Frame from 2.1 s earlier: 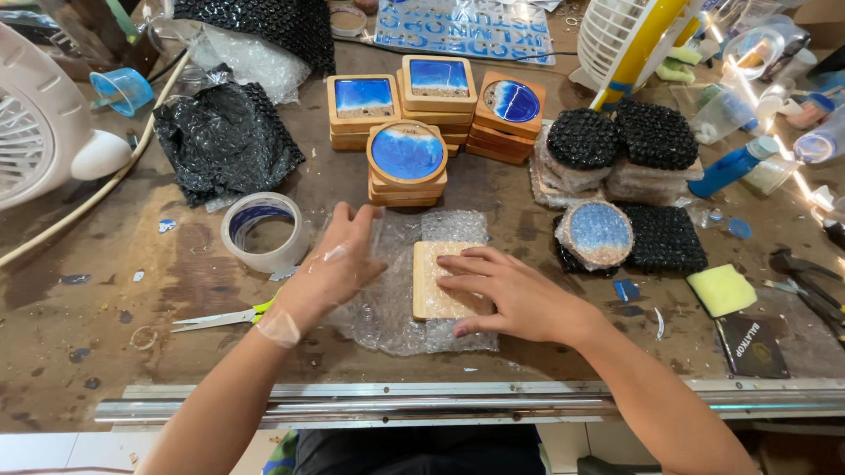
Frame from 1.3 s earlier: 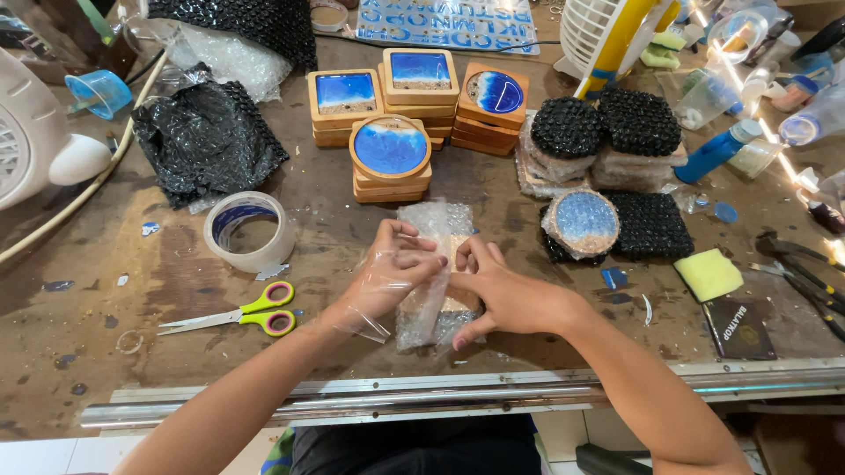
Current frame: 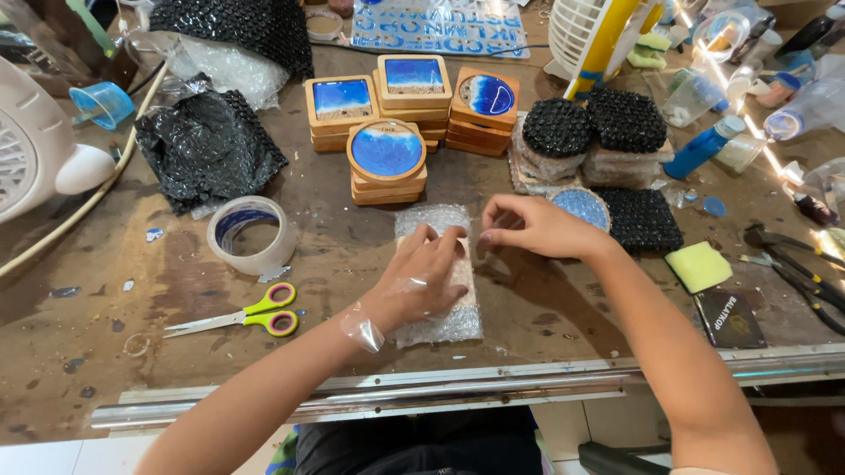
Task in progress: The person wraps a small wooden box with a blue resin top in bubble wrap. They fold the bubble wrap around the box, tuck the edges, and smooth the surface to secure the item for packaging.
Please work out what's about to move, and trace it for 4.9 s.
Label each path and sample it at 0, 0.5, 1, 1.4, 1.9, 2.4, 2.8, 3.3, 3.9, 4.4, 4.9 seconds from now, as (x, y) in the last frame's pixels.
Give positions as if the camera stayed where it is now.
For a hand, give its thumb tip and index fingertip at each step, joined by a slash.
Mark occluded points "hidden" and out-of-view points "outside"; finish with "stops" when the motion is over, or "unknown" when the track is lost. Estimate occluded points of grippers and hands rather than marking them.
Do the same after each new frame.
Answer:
left hand: (459, 290)/(466, 239) (461, 294)/(459, 230) (462, 296)/(459, 226) (464, 295)/(459, 224) (464, 296)/(460, 226) (462, 290)/(455, 261) (463, 291)/(457, 259) stops
right hand: (476, 241)/(487, 231) (470, 255)/(469, 253) (470, 254)/(469, 256) (468, 261)/(464, 256) (488, 275)/(468, 262) (488, 279)/(477, 281) (492, 236)/(490, 234) (474, 256)/(486, 269) (480, 269)/(488, 274) (480, 276)/(489, 274) (476, 278)/(490, 267)

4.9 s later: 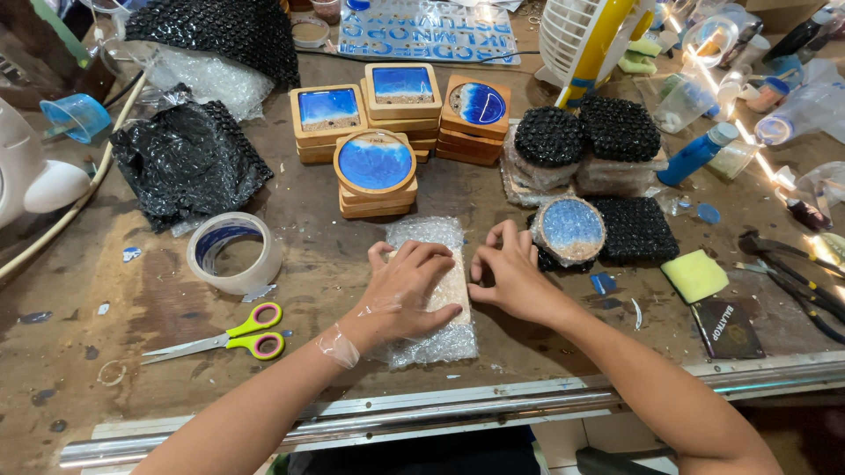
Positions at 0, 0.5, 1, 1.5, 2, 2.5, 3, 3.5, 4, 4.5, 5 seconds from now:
left hand: (457, 309)/(449, 269) (459, 308)/(450, 269) (441, 268)/(442, 240) (414, 311)/(411, 302) (384, 336)/(384, 324) (398, 336)/(395, 320) (399, 344)/(403, 319) (404, 339)/(405, 312) (389, 351)/(409, 317) (393, 349)/(409, 319) (405, 340)/(409, 316)
right hand: (468, 293)/(483, 281) (466, 292)/(472, 276) (484, 265)/(480, 256) (441, 361)/(457, 329) (451, 329)/(447, 327) (480, 333)/(455, 306) (478, 333)/(458, 306) (471, 337)/(446, 309) (438, 375)/(424, 325) (417, 351)/(411, 352) (417, 364)/(405, 349)

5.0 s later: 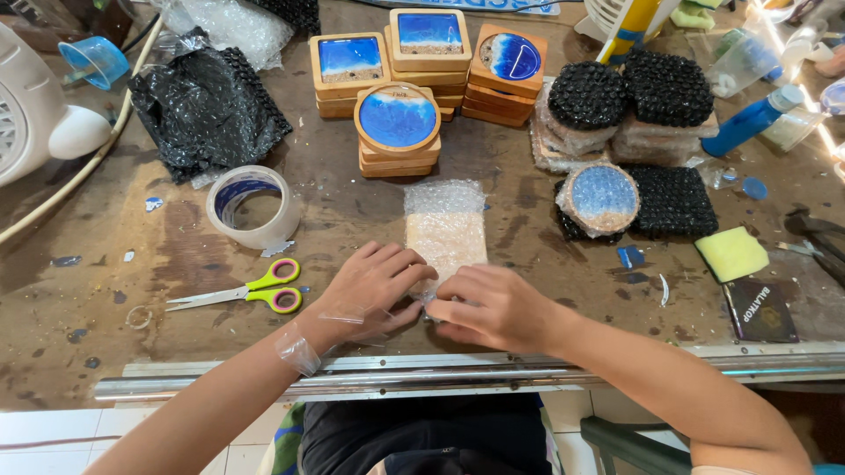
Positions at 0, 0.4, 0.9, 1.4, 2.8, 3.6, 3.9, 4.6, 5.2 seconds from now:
square wooden box with blue resin top: (446, 251) (446, 251) (446, 251) (445, 251) (463, 196) (464, 211) stops
clear bubble wrap sheet: (446, 251) (447, 251) (446, 251) (445, 250) (465, 180) (466, 196) (464, 187) (468, 190) (467, 194)
left hand: (422, 301)/(427, 278) (419, 306)/(427, 280) (424, 300)/(428, 289) (442, 324)/(434, 288) (440, 190)/(428, 122) (443, 198)/(402, 185) (443, 188)/(417, 173) (444, 195)/(438, 182) (447, 195)/(454, 177)
right hand: (434, 325)/(423, 310) (504, 296)/(479, 262) (472, 301)/(468, 291) (470, 297)/(472, 290) (511, 170)/(516, 165) (488, 206)/(530, 187) (486, 191)/(509, 180) (486, 201)/(506, 185) (481, 203)/(502, 195)

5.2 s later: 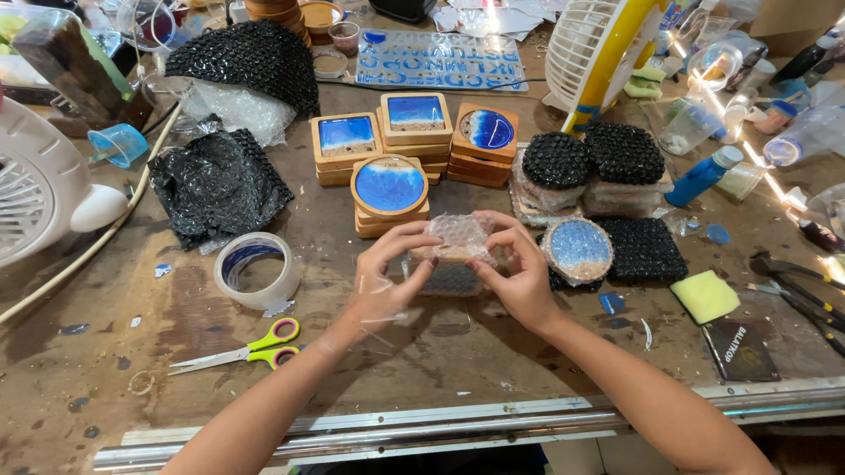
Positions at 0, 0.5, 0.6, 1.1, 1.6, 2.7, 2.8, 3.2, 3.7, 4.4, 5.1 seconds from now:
left hand: (434, 256)/(440, 239) (439, 262)/(414, 246) (436, 260)/(425, 250) (431, 253)/(429, 254) (431, 254)/(410, 238) (437, 262)/(417, 234) (436, 259)/(417, 232) (436, 254)/(428, 228) (444, 278)/(420, 256) (438, 262)/(441, 260) (433, 254)/(442, 254)
right hand: (466, 261)/(485, 253) (467, 261)/(486, 251) (467, 259)/(487, 252) (473, 254)/(489, 256) (474, 254)/(491, 261) (468, 258)/(470, 243) (469, 255)/(475, 227) (468, 264)/(491, 248) (462, 268)/(471, 251) (474, 258)/(478, 253) (474, 254)/(480, 242)

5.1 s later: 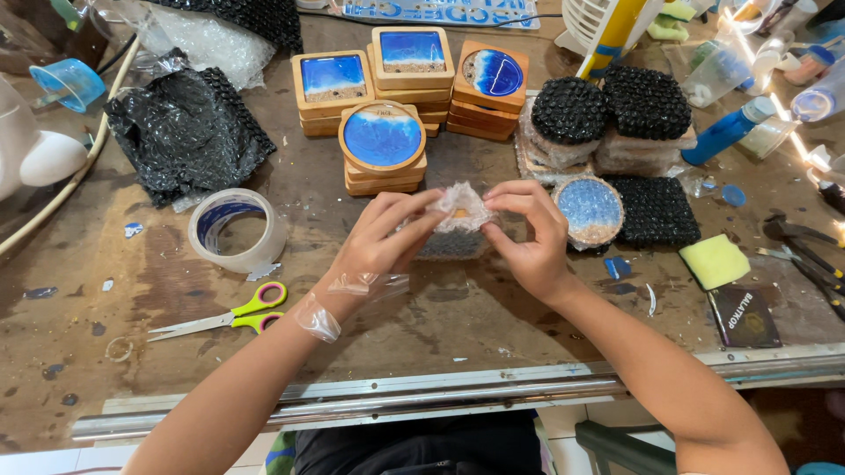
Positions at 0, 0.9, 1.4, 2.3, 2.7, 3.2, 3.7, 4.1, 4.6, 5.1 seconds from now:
clear bubble wrap sheet: (456, 220) (456, 220) (452, 223) (453, 236) (456, 235) (451, 238) (450, 238) (446, 237) (446, 231) (456, 220)
left hand: (433, 217)/(443, 217) (431, 224)/(443, 218) (432, 223)/(444, 217) (448, 240)/(442, 242) (443, 242)/(443, 242) (444, 246)/(438, 200) (444, 236)/(435, 192) (459, 251)/(446, 205) (460, 257)/(441, 201) (443, 237)/(415, 201)
right hand: (478, 216)/(485, 203) (473, 218)/(483, 208) (474, 228)/(472, 210) (469, 238)/(461, 215) (462, 248)/(463, 229) (465, 230)/(466, 233) (463, 233)/(459, 217) (472, 224)/(474, 227) (475, 211)/(476, 214) (459, 245)/(509, 202)

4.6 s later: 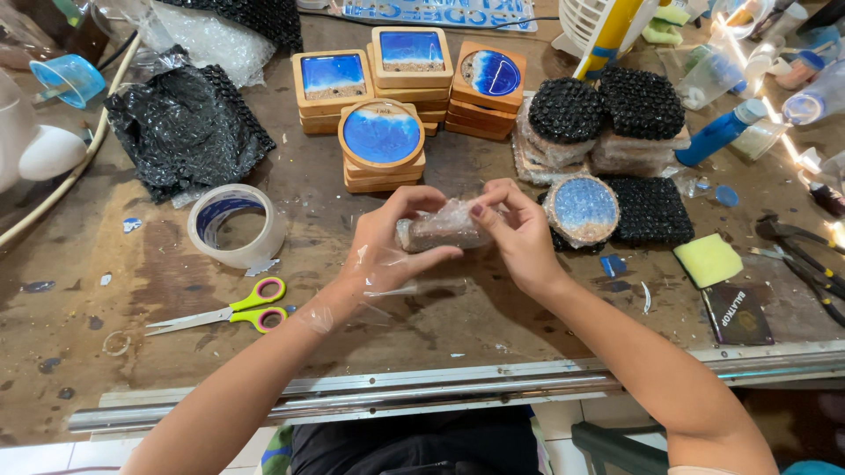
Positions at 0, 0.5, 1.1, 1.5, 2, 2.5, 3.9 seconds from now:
square wooden box with blue resin top: (445, 232) (453, 225) (458, 225) (462, 228) (461, 224) (456, 222) (447, 231)
clear bubble wrap sheet: (445, 227) (455, 216) (459, 210) (463, 212) (461, 211) (458, 214) (449, 223)
left hand: (458, 253)/(440, 197) (442, 233)/(414, 197) (436, 230)/(421, 220) (439, 233)/(425, 226) (438, 235)/(401, 194) (441, 228)/(409, 192) (446, 239)/(442, 206)
right hand: (474, 208)/(475, 211) (457, 241)/(507, 198) (469, 250)/(469, 194) (464, 278)/(481, 222) (461, 240)/(511, 156) (466, 231)/(510, 186) (489, 207)/(501, 191)

